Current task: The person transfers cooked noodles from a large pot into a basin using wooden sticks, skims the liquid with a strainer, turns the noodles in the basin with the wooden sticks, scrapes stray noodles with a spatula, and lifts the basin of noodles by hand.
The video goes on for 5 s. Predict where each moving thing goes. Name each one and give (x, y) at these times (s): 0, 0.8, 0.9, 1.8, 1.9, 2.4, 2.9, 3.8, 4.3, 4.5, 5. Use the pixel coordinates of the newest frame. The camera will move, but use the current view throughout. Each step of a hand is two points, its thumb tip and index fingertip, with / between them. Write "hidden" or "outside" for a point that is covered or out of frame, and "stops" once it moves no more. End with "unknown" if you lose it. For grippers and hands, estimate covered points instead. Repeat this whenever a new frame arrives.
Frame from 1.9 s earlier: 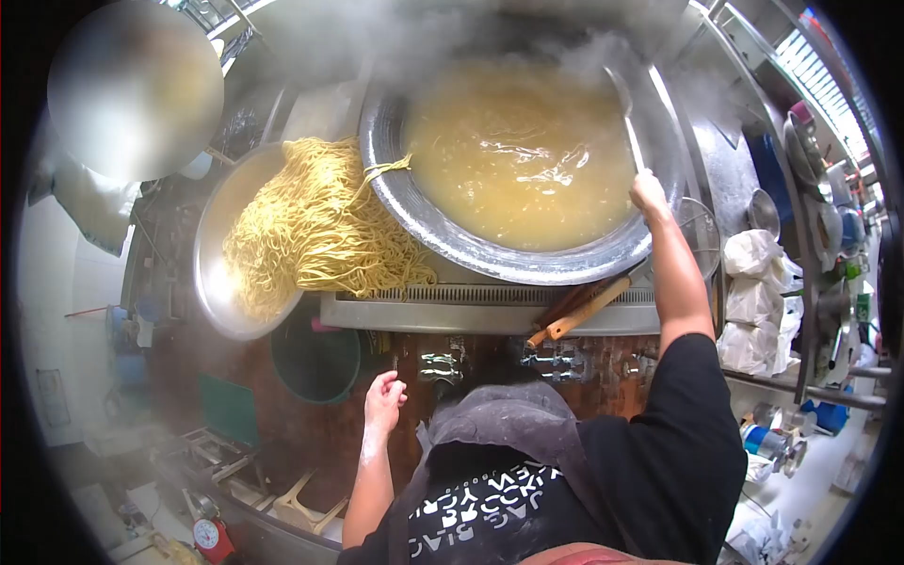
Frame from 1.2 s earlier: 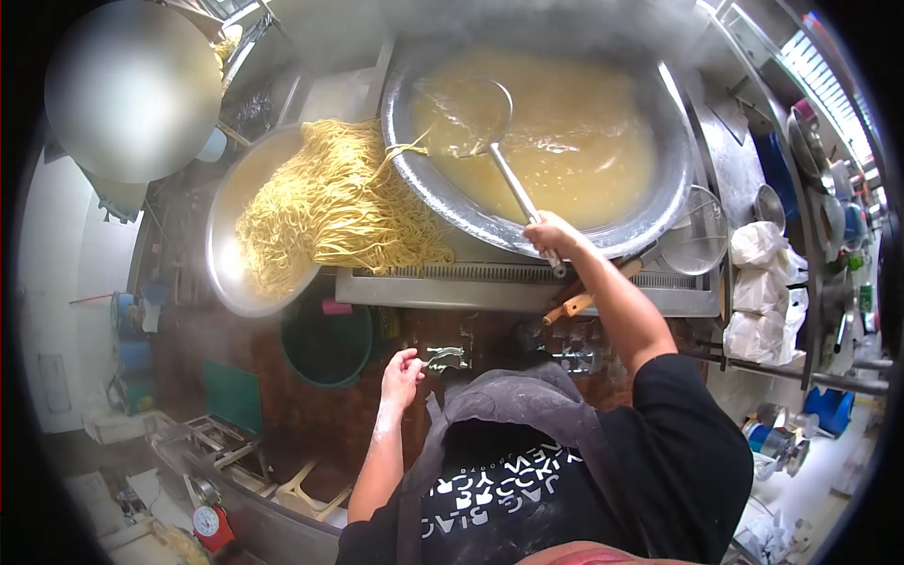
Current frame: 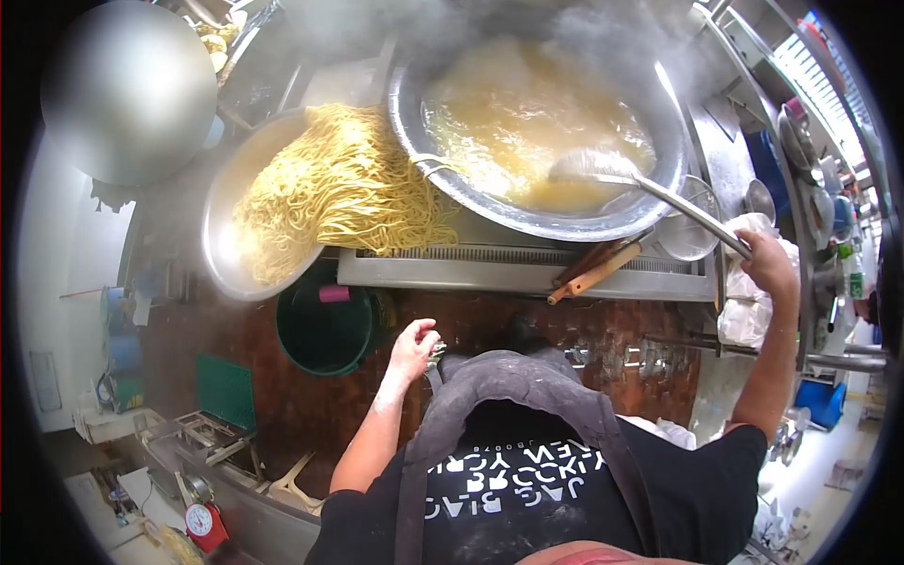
long-handled metal mesh strainer: (638, 181) (521, 104) (523, 100) (623, 98) (595, 83) (515, 105) (394, 134) (636, 117) (571, 161) (550, 177) (483, 172)
left hand: (436, 334)/(433, 324) (448, 326)/(443, 316) (448, 325)/(443, 314) (449, 325)/(443, 315) (449, 337)/(442, 329) (446, 332)/(440, 323) (425, 344)/(421, 334) (434, 334)/(429, 324) (437, 345)/(432, 335) (429, 345)/(425, 334) (416, 356)/(411, 344)
right hand: (747, 264)/(738, 236) (563, 143)/(563, 164) (570, 142)/(572, 151) (637, 152)/(638, 153) (618, 137)/(618, 142) (539, 168)/(546, 174) (449, 244)/(458, 234) (660, 166)/(662, 168) (612, 235)/(616, 238) (592, 265)/(593, 267) (515, 299)/(520, 295)

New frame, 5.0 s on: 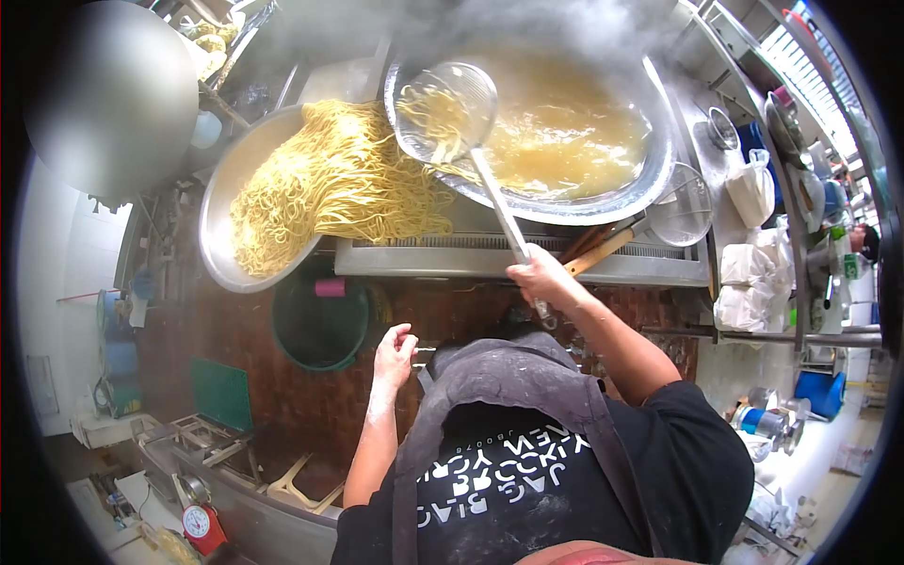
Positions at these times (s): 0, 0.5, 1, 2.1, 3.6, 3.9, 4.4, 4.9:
long-handled metal mesh strainer: (476, 153) (390, 126) (628, 187) (571, 104) (565, 56) (625, 70) (545, 66) (514, 131)
left hand: (413, 338)/(408, 327) (408, 340)/(404, 330) (438, 309)/(435, 300) (428, 320)/(424, 311) (449, 301)/(442, 296) (456, 292)/(449, 286) (465, 314)/(458, 307) (459, 307)/(453, 299)
right hand: (510, 274)/(515, 271) (504, 230)/(503, 217) (749, 260)/(730, 224) (656, 169)/(649, 150) (607, 126)/(606, 114) (642, 121)/(646, 120) (583, 115)/(584, 119) (563, 214)/(565, 212)

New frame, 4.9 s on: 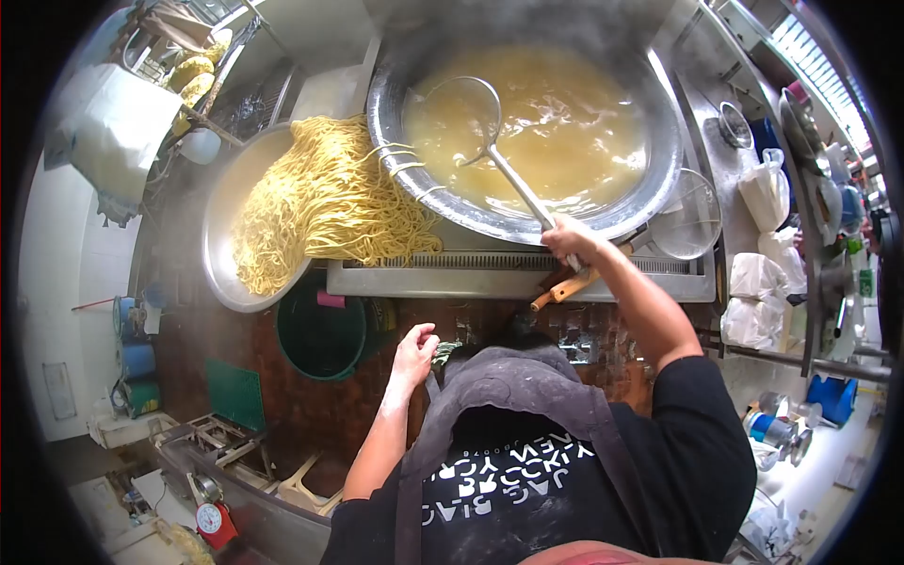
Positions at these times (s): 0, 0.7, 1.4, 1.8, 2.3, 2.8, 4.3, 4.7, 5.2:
long-handled metal mesh strainer: (492, 151) (290, 181) (617, 120) (564, 169) (453, 201) (310, 238) (318, 201) (440, 100) (634, 103)
left hand: (437, 337)/(433, 327) (401, 377)/(398, 365) (425, 339)/(420, 329) (421, 347)/(418, 337) (398, 373)/(398, 360) (385, 384)/(385, 372) (391, 364)/(389, 353) (396, 385)/(394, 375) (410, 349)/(406, 339)
right hand: (545, 240)/(548, 238) (405, 266)/(402, 251) (643, 182)/(646, 186) (609, 248)/(617, 252) (508, 307)/(517, 304) (395, 304)/(391, 282) (410, 304)/(420, 287) (497, 238)/(510, 218) (636, 166)/(640, 167)

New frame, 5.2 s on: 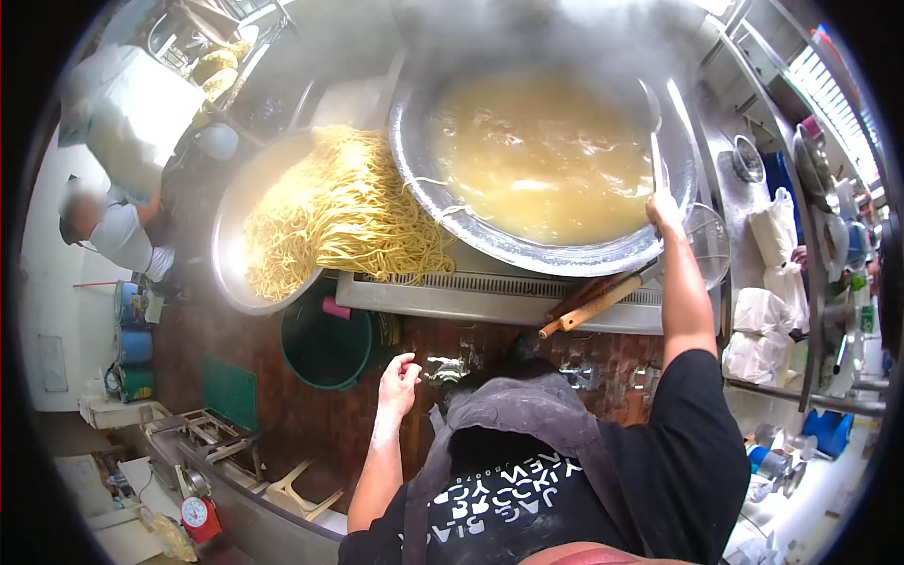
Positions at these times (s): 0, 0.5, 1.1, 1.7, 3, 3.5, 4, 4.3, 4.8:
long-handled metal mesh strainer: (654, 137) (551, 156) (420, 218) (524, 178) (533, 141) (649, 131) (543, 131) (493, 161) (321, 205)
left hand: (417, 368)/(414, 358) (426, 374)/(423, 364) (402, 381)/(401, 369) (393, 387)/(393, 376) (419, 362)/(416, 352) (427, 343)/(422, 333) (435, 360)/(431, 351) (423, 357)/(420, 347) (400, 383)/(399, 373)
right hand: (651, 200)/(655, 201) (596, 224)/(599, 230) (453, 346)/(461, 345) (620, 310)/(628, 276) (588, 226)/(590, 199) (662, 189)/(667, 192) (577, 189)/(578, 185) (519, 249)/(524, 251) (424, 304)/(421, 278)

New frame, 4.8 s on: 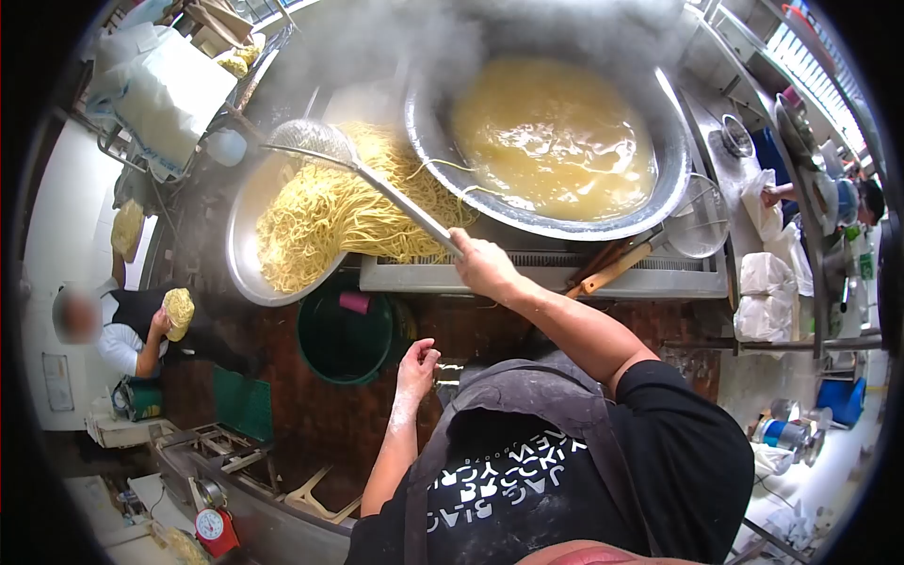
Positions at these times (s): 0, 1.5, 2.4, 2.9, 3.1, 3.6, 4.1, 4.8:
long-handled metal mesh strainer: (360, 169) (534, 175) (525, 114) (645, 158) (641, 158) (623, 159) (657, 143) (678, 146)
stray yellow noodle strands: (477, 189) (477, 189) (477, 189) (473, 189) (476, 188) (412, 193) hidden hidden
left hand: (435, 352)/(432, 342) (448, 334)/(444, 323) (449, 261)/(449, 256) (465, 197)/(462, 198) (464, 199)/(464, 209) (372, 179)/(370, 189) (312, 173)/(304, 176) (459, 205)/(459, 210)
right hand: (461, 259)/(456, 235) (571, 269)/(571, 271) (602, 226)/(603, 208) (672, 267)/(673, 252) (669, 265)/(669, 251) (669, 269)/(672, 246) (696, 258)/(704, 236) (695, 228)/(702, 217)

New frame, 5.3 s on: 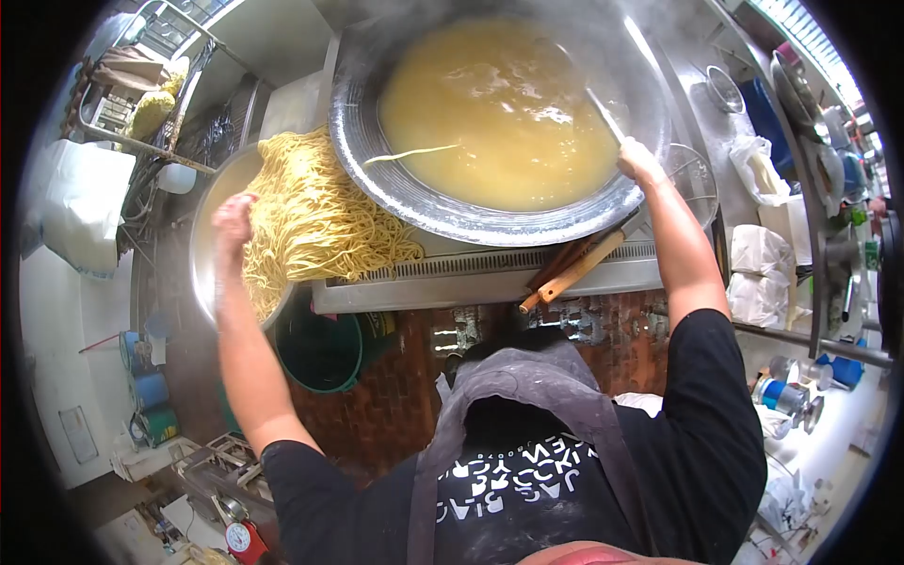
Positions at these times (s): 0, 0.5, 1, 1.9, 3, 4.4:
long-handled metal mesh strainer: (590, 95) (498, 171) (416, 188) (585, 184) (561, 59) (320, 222)
left hand: (249, 195)/(253, 192) (180, 229)/(176, 230) (368, 328)/(370, 318) (404, 349)/(406, 340) (416, 339)/(415, 330) (386, 395)/(387, 385)
right hand: (624, 153)/(625, 156) (561, 261)/(566, 261) (482, 313)/(487, 305) (726, 312)/(714, 261) (613, 166)/(616, 136) (376, 332)/(383, 327)

